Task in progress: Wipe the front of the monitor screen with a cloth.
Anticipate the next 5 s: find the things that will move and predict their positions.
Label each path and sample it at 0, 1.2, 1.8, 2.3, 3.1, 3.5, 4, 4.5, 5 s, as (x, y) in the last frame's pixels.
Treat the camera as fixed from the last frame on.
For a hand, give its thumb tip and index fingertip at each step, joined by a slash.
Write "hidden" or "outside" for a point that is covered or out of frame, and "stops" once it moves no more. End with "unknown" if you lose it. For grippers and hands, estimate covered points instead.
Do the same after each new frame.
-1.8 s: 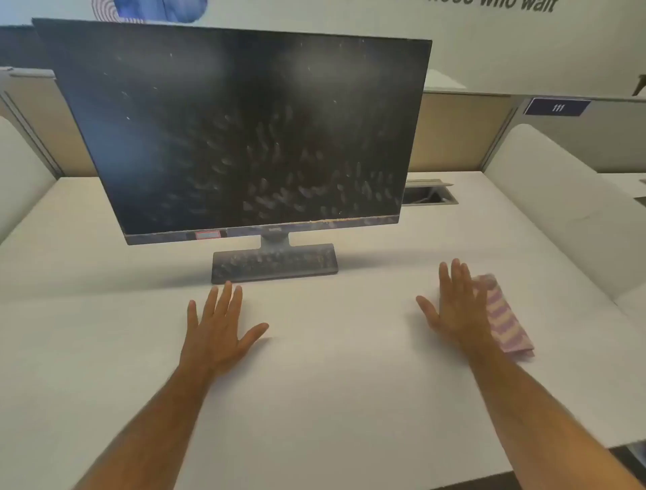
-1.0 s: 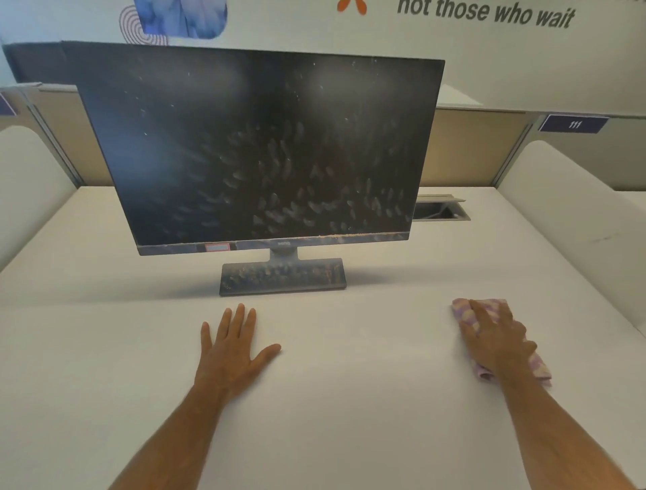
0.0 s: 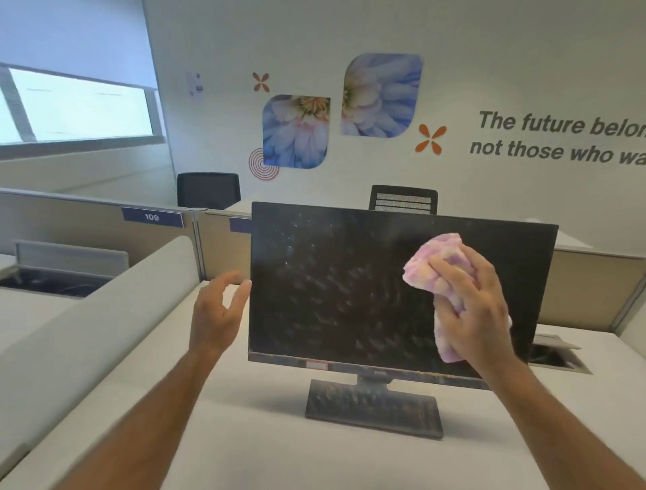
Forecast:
pink striped cloth: (447, 288) (288, 217) (282, 220) (291, 220) (321, 235) (341, 233) (368, 227) (380, 238) (417, 237)
left hand: (247, 284)/(242, 275) (248, 194)/(258, 207) (249, 198)/(257, 207) (251, 197)/(252, 208) (308, 175)/(301, 192) (313, 190)/(310, 196) (314, 194)/(309, 200) (316, 200)/(306, 208) (342, 205)/(322, 200)
right hand: (433, 291)/(435, 262) (286, 234)/(278, 220) (278, 239)/(270, 222) (280, 231)/(279, 212) (309, 245)/(309, 228) (329, 237)/(331, 219) (351, 228)/(356, 206) (363, 251)/(359, 228) (393, 241)/(395, 215)

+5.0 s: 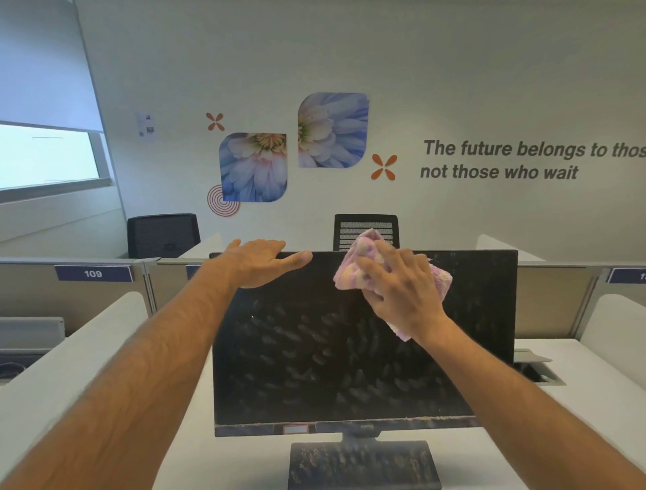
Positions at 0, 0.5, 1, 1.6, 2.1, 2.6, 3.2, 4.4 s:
pink striped cloth: (391, 280) (418, 279) (417, 287) (460, 284) (472, 287) (503, 285) (526, 290) (539, 326)
left hand: (309, 253)/(287, 245) (357, 249)/(336, 244) (355, 254)/(332, 244) (359, 257)/(333, 245) (366, 257)/(335, 245) (412, 267)/(373, 243) stops
right hand: (365, 283)/(365, 256) (388, 280)/(391, 254) (392, 297)/(388, 268) (430, 280)/(441, 254) (444, 294)/(444, 267) (473, 285)/(478, 258) (496, 297)/(499, 268) (509, 335)/(514, 302)

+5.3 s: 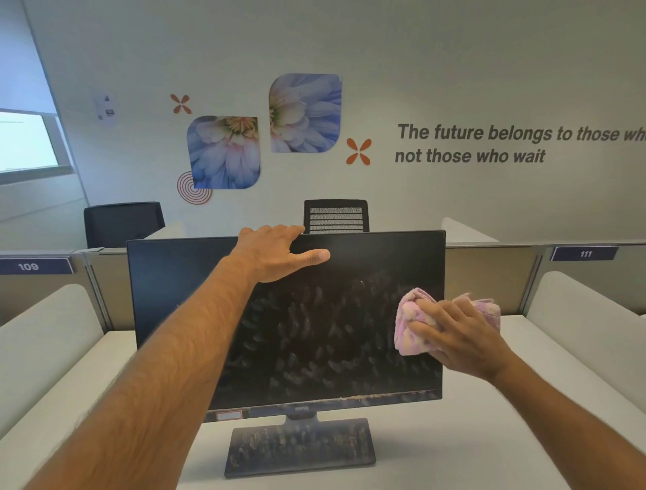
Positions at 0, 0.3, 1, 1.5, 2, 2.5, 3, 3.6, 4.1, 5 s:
pink striped cloth: (444, 324) (436, 313) (418, 299) (412, 287) (398, 287) (387, 292) (384, 293) (374, 293) (354, 298) (335, 293)
left hand: (326, 251)/(302, 226) (325, 249)/(301, 227) (325, 248)/(302, 229) (325, 248)/(303, 229) (323, 243)/(301, 226) (309, 244)/(287, 229) (272, 245)/(251, 233) (227, 246)/(211, 238) (222, 248)/(210, 236) (220, 247)/(211, 233)
right hand: (430, 340)/(419, 313) (416, 333)/(406, 306) (397, 320)/(389, 294) (389, 301)/(382, 274) (373, 307)/(364, 281) (371, 313)/(355, 290) (361, 312)/(352, 285) (352, 307)/(346, 278) (338, 320)/(323, 295) (312, 304)/(307, 276)

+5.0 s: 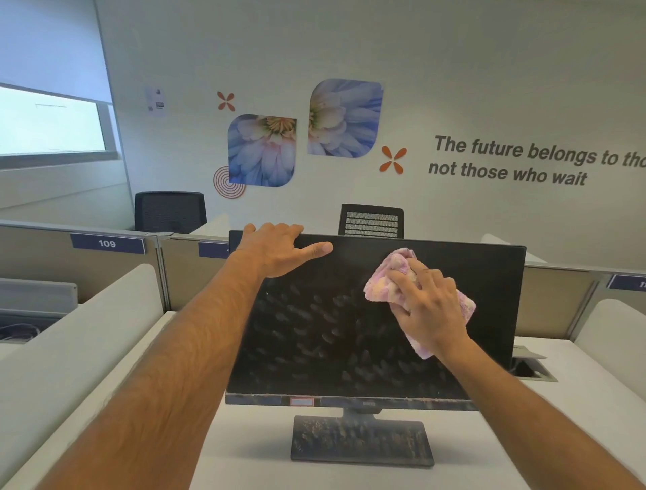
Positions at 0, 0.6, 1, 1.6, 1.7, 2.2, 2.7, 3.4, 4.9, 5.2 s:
pink striped cloth: (417, 297) (395, 305) (396, 293) (369, 305) (371, 296) (359, 289) (341, 303) (325, 291) (270, 292) (268, 312)
left hand: (328, 244)/(301, 229) (323, 245)/(298, 229) (300, 244)/(272, 237) (295, 244)/(270, 233) (294, 244)/(271, 231) (293, 238)/(271, 232) (290, 235)/(271, 234) (269, 222)/(261, 245) (269, 218)/(267, 233) (267, 219)/(267, 231)
right hand: (391, 305)/(390, 278) (378, 318)/(366, 296) (376, 305)/(368, 280) (353, 322)/(338, 302) (351, 313)/(340, 291) (334, 299)/(327, 277) (324, 323)/(309, 304) (300, 305)/(292, 282) (246, 306)/(238, 280) (250, 332)/(236, 310)

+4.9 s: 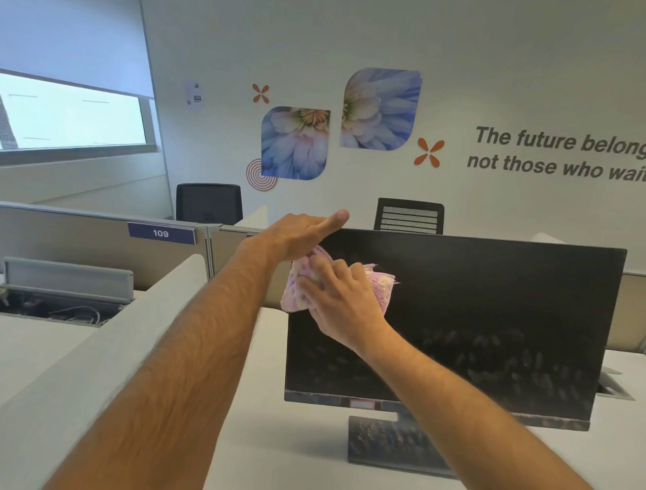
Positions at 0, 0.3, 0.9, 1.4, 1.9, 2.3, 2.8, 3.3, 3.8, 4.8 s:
pink striped cloth: (336, 290) (332, 310) (339, 337) (366, 314) (375, 332) (388, 342) (419, 323) (427, 332) (436, 338) (467, 347)
left hand: (343, 213)/(332, 228) (343, 214)/(333, 226) (351, 221)/(329, 243) (358, 227)/(329, 241) (356, 232)/(322, 242) (357, 233)/(322, 244) (359, 235)/(322, 241) (360, 236)/(321, 240) (362, 237)/(322, 240) (421, 244)/(370, 244)
right hand: (311, 303)/(304, 276) (314, 330)/(301, 306) (326, 355)/(307, 336) (345, 333)/(335, 309) (361, 355)/(343, 332) (379, 364)/(358, 340) (396, 343)/(387, 315) (413, 361)/(396, 335) (426, 367)/(406, 340) (454, 374)/(435, 348)

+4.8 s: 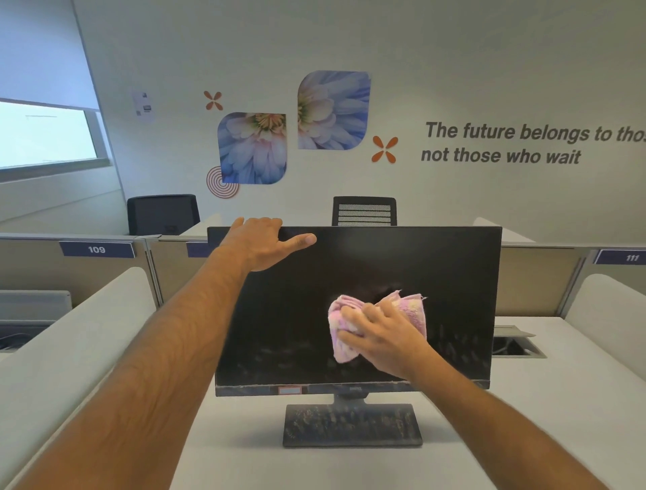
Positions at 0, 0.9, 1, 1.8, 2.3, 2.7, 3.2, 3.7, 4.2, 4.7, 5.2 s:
pink striped cloth: (376, 325) (403, 309) (403, 317) (410, 326) (428, 326) (439, 322) (460, 312) (470, 327) (494, 330) (513, 321) (516, 351)
left hand: (312, 236)/(279, 240) (348, 241)/(310, 239) (348, 241)/(310, 239) (349, 240)/(309, 241) (354, 241)/(312, 241) (372, 242)/(328, 239) (399, 242)/(352, 238) (415, 244)/(371, 235) stops
right hand: (367, 352)/(347, 330) (388, 334)/(375, 307) (390, 342)/(373, 317) (403, 352)/(382, 331) (417, 348)/(401, 323) (430, 344)/(413, 320) (443, 335)/(433, 307) (463, 356)/(443, 331) (487, 359)/(465, 331) (498, 348)/(483, 319) (510, 379)/(485, 355)

